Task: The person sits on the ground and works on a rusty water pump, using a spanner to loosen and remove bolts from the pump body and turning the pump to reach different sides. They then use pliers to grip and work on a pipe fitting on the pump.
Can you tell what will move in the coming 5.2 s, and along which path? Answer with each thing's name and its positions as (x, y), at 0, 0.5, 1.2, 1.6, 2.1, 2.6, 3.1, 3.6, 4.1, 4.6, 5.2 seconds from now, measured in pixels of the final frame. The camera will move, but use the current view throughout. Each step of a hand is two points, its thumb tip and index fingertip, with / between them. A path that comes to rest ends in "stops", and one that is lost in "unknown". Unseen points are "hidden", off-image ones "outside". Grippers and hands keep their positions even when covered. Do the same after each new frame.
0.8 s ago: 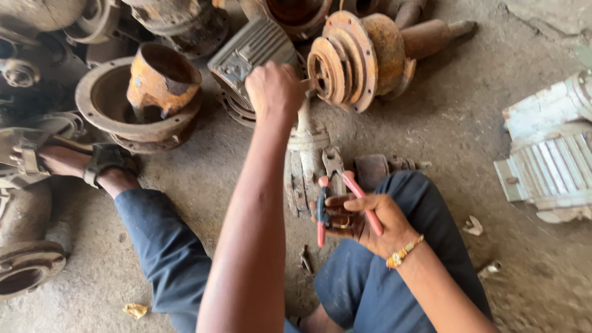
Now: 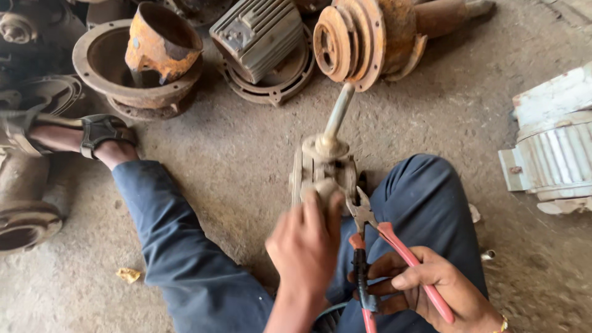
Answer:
grey pump body with two bent pipes: (322, 171) (317, 171) (310, 186) (305, 191) stops
red-handled pliers: (375, 240) (350, 239) (387, 241) (372, 246) (384, 227) (390, 224) (382, 227) (383, 223) (379, 228) (370, 229) (381, 225)
left hand: (336, 196)/(312, 193) (306, 180)/(285, 192) (293, 199)/(264, 212) (271, 242)/(250, 238) (421, 269)/(426, 249) (441, 273)/(462, 252) (428, 283)/(438, 260) (451, 279)/(447, 258) (440, 294)/(447, 279) (403, 280)/(419, 269) (408, 281)/(424, 280)
right hand: (398, 277)/(369, 267) (374, 278)/(349, 268) (413, 289)/(385, 279) (399, 284)/(373, 274) (421, 241)/(401, 244) (438, 222)/(414, 224) (423, 223)/(407, 227) (470, 229)/(455, 217) (452, 216)/(439, 217) (374, 232)/(380, 217) (389, 224)/(384, 209)

